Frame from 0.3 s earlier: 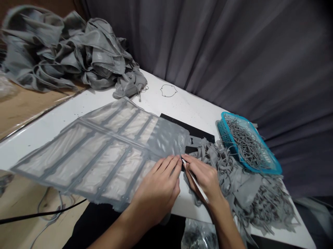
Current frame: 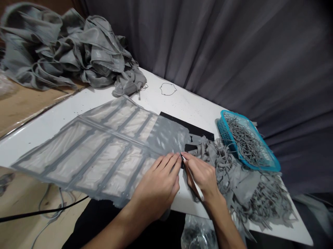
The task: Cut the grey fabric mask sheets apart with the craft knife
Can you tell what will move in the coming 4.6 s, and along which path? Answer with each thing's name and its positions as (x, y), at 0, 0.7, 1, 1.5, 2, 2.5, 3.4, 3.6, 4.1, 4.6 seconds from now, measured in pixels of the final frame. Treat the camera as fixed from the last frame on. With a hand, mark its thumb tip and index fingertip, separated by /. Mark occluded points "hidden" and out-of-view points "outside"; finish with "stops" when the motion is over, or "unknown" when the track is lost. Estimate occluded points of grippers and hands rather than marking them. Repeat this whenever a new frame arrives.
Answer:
slim silver craft knife: (193, 178) (196, 173) (193, 177) (196, 170) (196, 166) (185, 162) (181, 172) (181, 171) (180, 173) (179, 168)
left hand: (178, 175)/(183, 158) (178, 175)/(183, 159) (179, 176)/(183, 160) (179, 175)/(184, 160) (177, 174)/(182, 161) (167, 173)/(171, 156) stops
right hand: (190, 164)/(178, 161) (186, 163)/(183, 164) (187, 163)/(179, 160) (188, 158)/(183, 159) (184, 155)/(182, 158) (174, 156)/(172, 157) (175, 158)/(168, 159) (175, 158)/(169, 159) (174, 159)/(166, 161) (172, 155)/(169, 159)

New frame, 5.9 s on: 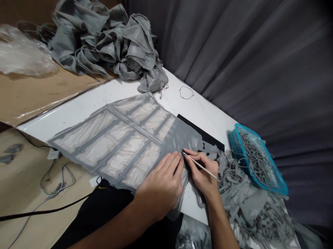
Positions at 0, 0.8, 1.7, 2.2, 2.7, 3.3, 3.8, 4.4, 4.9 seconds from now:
slim silver craft knife: (200, 166) (191, 174) (195, 168) (195, 168) (195, 168) (192, 169) (194, 163) (195, 160) (184, 163)
left hand: (179, 176)/(184, 159) (179, 177)/(184, 159) (178, 177)/(184, 159) (178, 177)/(185, 159) (179, 176)/(184, 159) (179, 176)/(184, 160) (178, 175)/(185, 160) (178, 173)/(184, 159) (166, 163)/(170, 146)
right hand: (188, 157)/(187, 161) (186, 161)/(180, 160) (186, 158)/(185, 162) (186, 160)/(183, 161) (186, 160)/(183, 161) (187, 158)/(180, 156) (189, 152)/(185, 151) (186, 153)/(184, 155) (176, 152)/(171, 152)

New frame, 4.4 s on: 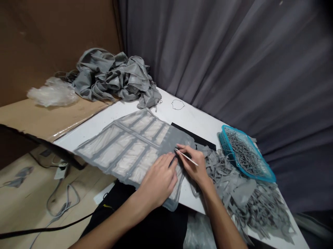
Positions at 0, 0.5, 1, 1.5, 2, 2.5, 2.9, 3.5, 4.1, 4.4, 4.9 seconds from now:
slim silver craft knife: (187, 157) (178, 161) (175, 160) (173, 159) (174, 159) (179, 159) (175, 161) (180, 156) (176, 162) (173, 162) (179, 157)
left hand: (175, 170)/(179, 158) (163, 162)/(166, 149) stops
right hand: (179, 152)/(178, 154) (172, 152)/(167, 152) (172, 152)/(167, 150) (170, 151)/(165, 151) (170, 148)/(167, 148) (171, 152)/(167, 151) (169, 152)/(166, 154) (173, 146)/(169, 147) (170, 153)/(166, 152) (168, 151)/(165, 153) (170, 148)/(168, 150)

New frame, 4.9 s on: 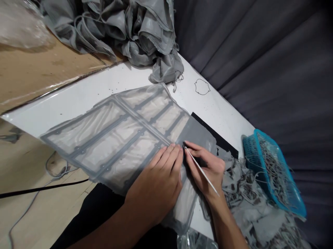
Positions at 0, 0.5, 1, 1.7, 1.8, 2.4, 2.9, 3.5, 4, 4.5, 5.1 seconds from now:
slim silver craft knife: (201, 171) (198, 168) (190, 174) (198, 169) (197, 169) (194, 174) (201, 160) (191, 150) (189, 151) (186, 155) (182, 158)
left hand: (180, 173)/(184, 151) (179, 173)/(182, 151) (179, 172)/(182, 152) (177, 170)/(181, 151) (177, 171)/(181, 150) (179, 173)/(182, 152) (177, 172)/(182, 152) (170, 163)/(173, 144) (165, 160)/(169, 141) (165, 160)/(170, 140) (165, 161)/(169, 143)
right hand: (188, 153)/(186, 156) (185, 154)/(182, 157) (185, 153)/(178, 155) (186, 153)/(183, 154) (185, 155)/(182, 156) (186, 153)/(179, 157) (189, 145)/(187, 150) (177, 140)/(174, 143) (174, 141)/(172, 144) (174, 143)/(170, 146) (174, 140)/(167, 146)

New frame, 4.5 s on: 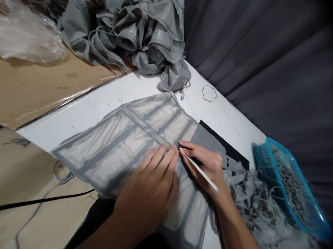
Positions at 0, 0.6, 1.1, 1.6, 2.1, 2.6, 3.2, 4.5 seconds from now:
slim silver craft knife: (198, 169) (194, 172) (187, 167) (195, 165) (195, 166) (188, 171) (197, 164) (195, 163)
right hand: (184, 154)/(180, 158) (184, 152)/(178, 159) (184, 147)/(179, 154) (181, 151)/(177, 154) stops

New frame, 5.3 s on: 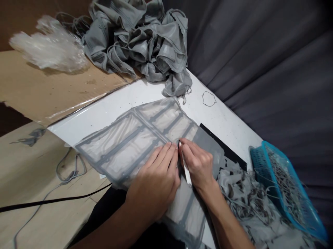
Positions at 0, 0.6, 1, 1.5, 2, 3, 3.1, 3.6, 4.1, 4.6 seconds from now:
slim silver craft knife: (185, 164) (196, 162) (198, 160) (189, 169) (183, 165) (195, 161) (197, 158) (187, 147) (187, 151) (179, 156)
left hand: (176, 169)/(179, 149) (175, 169)/(179, 149) (175, 169)/(179, 149) (177, 169)/(179, 149) (176, 168)/(180, 150) (167, 156)/(169, 140) (165, 153)/(167, 136) (165, 154)/(168, 136) stops
right hand: (182, 147)/(176, 152) (183, 150)/(180, 152) (183, 148)/(182, 152) (183, 150)/(177, 155) (181, 147)/(177, 153) (187, 151)/(183, 151) (186, 148)/(182, 148) (175, 140)/(169, 140) (175, 142)/(169, 141) (171, 140)/(165, 145)

